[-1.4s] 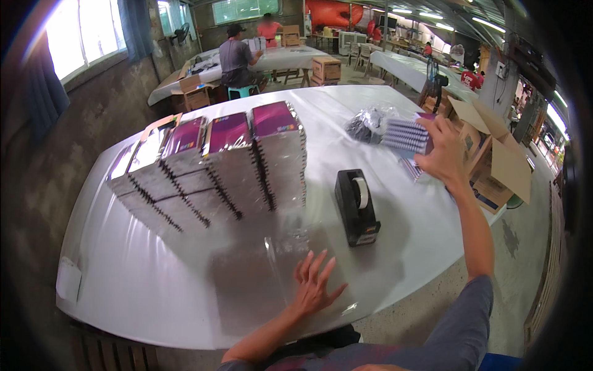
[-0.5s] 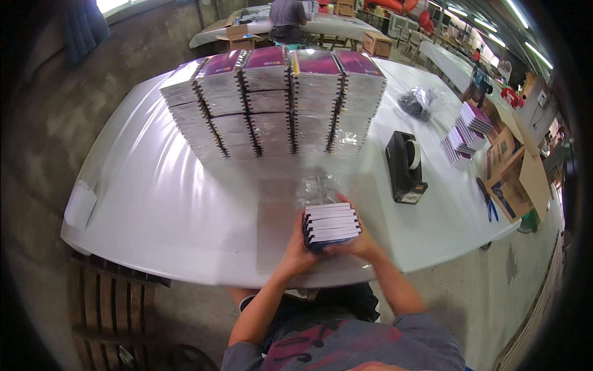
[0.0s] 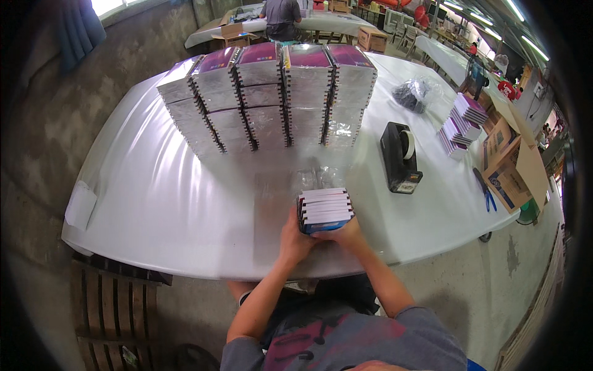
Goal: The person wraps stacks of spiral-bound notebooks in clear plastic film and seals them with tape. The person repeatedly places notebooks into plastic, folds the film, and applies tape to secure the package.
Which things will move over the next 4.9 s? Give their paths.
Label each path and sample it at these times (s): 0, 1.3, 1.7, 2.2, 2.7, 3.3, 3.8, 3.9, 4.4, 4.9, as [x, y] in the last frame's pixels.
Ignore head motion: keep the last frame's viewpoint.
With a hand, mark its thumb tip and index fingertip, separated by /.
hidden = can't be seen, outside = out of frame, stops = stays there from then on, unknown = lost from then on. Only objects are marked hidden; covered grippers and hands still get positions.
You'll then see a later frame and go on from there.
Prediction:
stack of spiral notebooks with blue cover: [325, 211] [318, 205] [315, 204] [317, 198] [316, 203] [315, 204] [314, 205] [316, 205] stops
clear plastic film sheet: [296, 223] [292, 210] [291, 200] [309, 208] [317, 213] [317, 209] [317, 209] [317, 209] [333, 216] [339, 216]
left hand: [325, 232]/[306, 209] [290, 222]/[287, 200] [296, 226]/[279, 182] [322, 230]/[304, 180] [319, 212]/[293, 170] [296, 155]/[282, 136] [309, 224]/[312, 199] stops
right hand: [312, 235]/[325, 201] [312, 207]/[312, 203] [308, 205]/[310, 203] [312, 208]/[332, 192] [315, 206]/[339, 183] unknown

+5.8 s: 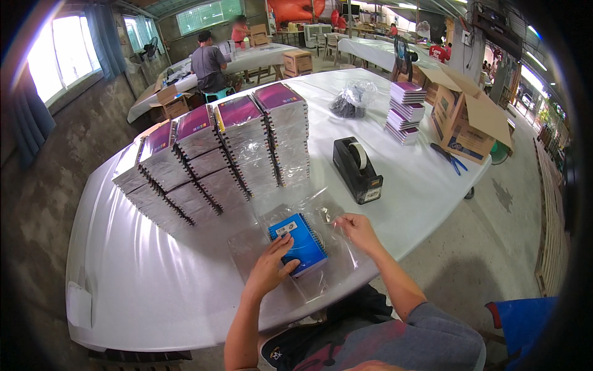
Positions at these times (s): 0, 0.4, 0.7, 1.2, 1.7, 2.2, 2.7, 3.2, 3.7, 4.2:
stack of spiral notebooks with blue cover: [297, 244] [297, 243] [300, 241] [300, 241] [297, 243] [285, 246] stops
clear plastic film sheet: [315, 241] [301, 244] [301, 246] [297, 242] [301, 244] [294, 251] stops
left hand: [297, 263]/[292, 237] [293, 264]/[300, 229] [298, 263]/[294, 228] [295, 262]/[293, 230] [302, 262]/[297, 234] [314, 262]/[289, 231] [323, 263]/[294, 229] [298, 254]/[287, 231] stops
right hand: [336, 222]/[335, 223] [302, 249]/[300, 244] [307, 271]/[298, 250] [282, 212]/[275, 202] [313, 242]/[275, 232] [310, 247]/[304, 242] [305, 252]/[282, 239] [302, 250]/[271, 211] [372, 170]/[374, 177] [383, 179]/[379, 180]

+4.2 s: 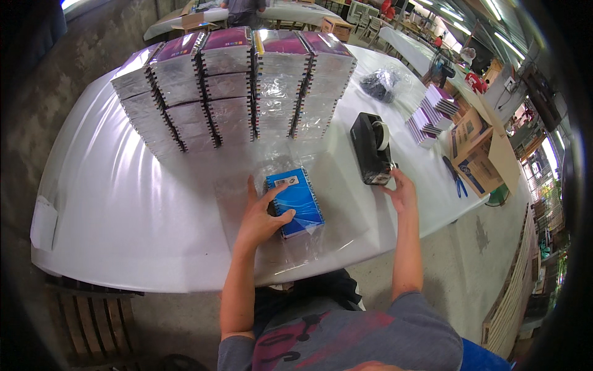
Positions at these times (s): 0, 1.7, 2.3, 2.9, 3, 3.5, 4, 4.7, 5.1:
stack of spiral notebooks with blue cover: [295, 202] [304, 203] [294, 201] [308, 221] stops
clear plastic film sheet: [296, 209] [304, 209] [297, 207] [308, 219] [308, 217] [310, 218] [309, 216] [309, 227] [309, 228]
left hand: [293, 214]/[284, 185] [105, 255]/[84, 207] [282, 189]/[256, 181] [325, 251]/[260, 199] [324, 252]/[267, 196] [273, 245]/[246, 192] [267, 250]/[235, 191] [293, 251]/[313, 231] [294, 239]/[305, 228]
right hand: [395, 169]/[390, 169] [278, 310]/[270, 286] [293, 196]/[298, 171] [303, 250]/[309, 199] [301, 249]/[308, 200] [342, 235]/[337, 170] [373, 221]/[357, 164] [318, 237]/[325, 208] [321, 240]/[337, 209]

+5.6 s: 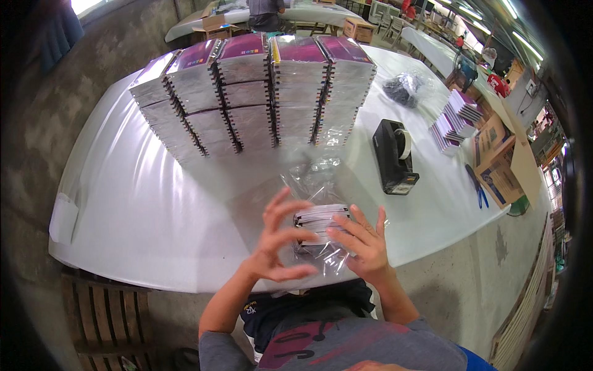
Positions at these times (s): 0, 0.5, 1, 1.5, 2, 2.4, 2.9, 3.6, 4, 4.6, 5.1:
left hand: [309, 254]/[314, 229] [316, 194]/[322, 189] [322, 277]/[330, 219] [317, 279]/[334, 227] [315, 283]/[335, 229] [310, 284]/[338, 238] [305, 287]/[336, 237] [323, 228]/[311, 202] [320, 221]/[301, 195] [313, 179]/[310, 175] [316, 221]/[314, 198]
right hand: [338, 250]/[330, 232] [338, 243]/[331, 230] [337, 250]/[331, 230] [407, 164]/[404, 169] [410, 184]/[407, 184] [395, 197]/[393, 177] [317, 224]/[307, 163] [338, 235]/[333, 227] [329, 222]/[320, 209] [323, 212]/[316, 204] [325, 219]/[324, 211]

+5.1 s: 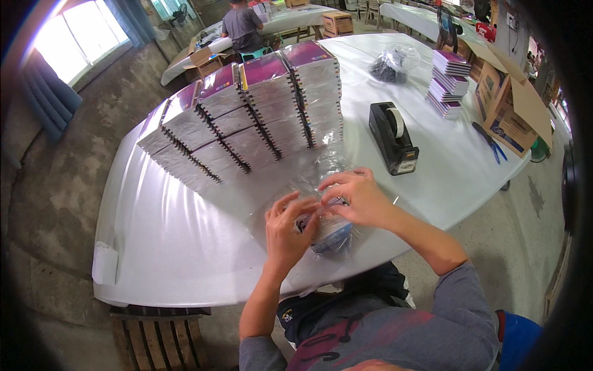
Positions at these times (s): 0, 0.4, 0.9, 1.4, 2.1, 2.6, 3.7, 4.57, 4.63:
stack of spiral notebooks with blue cover: [326, 224] [328, 225] [327, 220] [329, 220] [328, 221] [327, 217] [334, 229] [313, 240] [313, 240]
clear plastic film sheet: [328, 226] [330, 230] [329, 224] [330, 224] [329, 225] [327, 219] [352, 221] [312, 235] [312, 235]
left hand: [319, 218]/[311, 198] [325, 240]/[326, 222] [326, 241]/[329, 225] [324, 241]/[329, 224] [326, 242]/[329, 226] [328, 240]/[323, 223] [324, 261]/[296, 213] [276, 235]/[248, 204] [280, 232]/[257, 196]
right hand: [328, 215]/[325, 207] [363, 223]/[348, 223] [402, 137]/[402, 148] [428, 149]/[417, 150] [393, 199]/[388, 206] [332, 226]/[326, 246] [349, 253]/[337, 207] [342, 204]/[333, 162] [338, 202]/[325, 163]

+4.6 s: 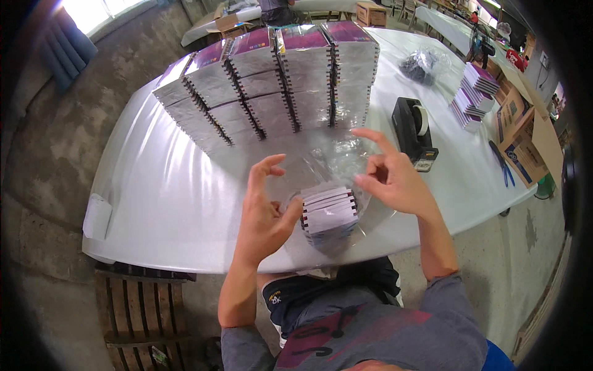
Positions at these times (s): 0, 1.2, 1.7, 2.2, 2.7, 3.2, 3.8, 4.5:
stack of spiral notebooks with blue cover: [329, 213] [329, 213] [333, 205] [337, 205] [338, 203] [338, 204] stops
clear plastic film sheet: [329, 209] [329, 209] [336, 210] [338, 208] [340, 205] [339, 208] [341, 211] [340, 214]
left hand: [296, 199]/[279, 157] [272, 203]/[252, 175] [300, 240]/[314, 213] [314, 229]/[342, 207] [312, 240]/[343, 204] [313, 242]/[350, 208] [315, 242]/[352, 208] [313, 249]/[352, 210]
right hand: [360, 179]/[354, 138] [409, 147]/[405, 113] [360, 234]/[348, 205] [368, 238]/[347, 224] [330, 148]/[322, 141] [427, 138]/[424, 147] [432, 155]/[427, 155] [346, 193]/[328, 135]

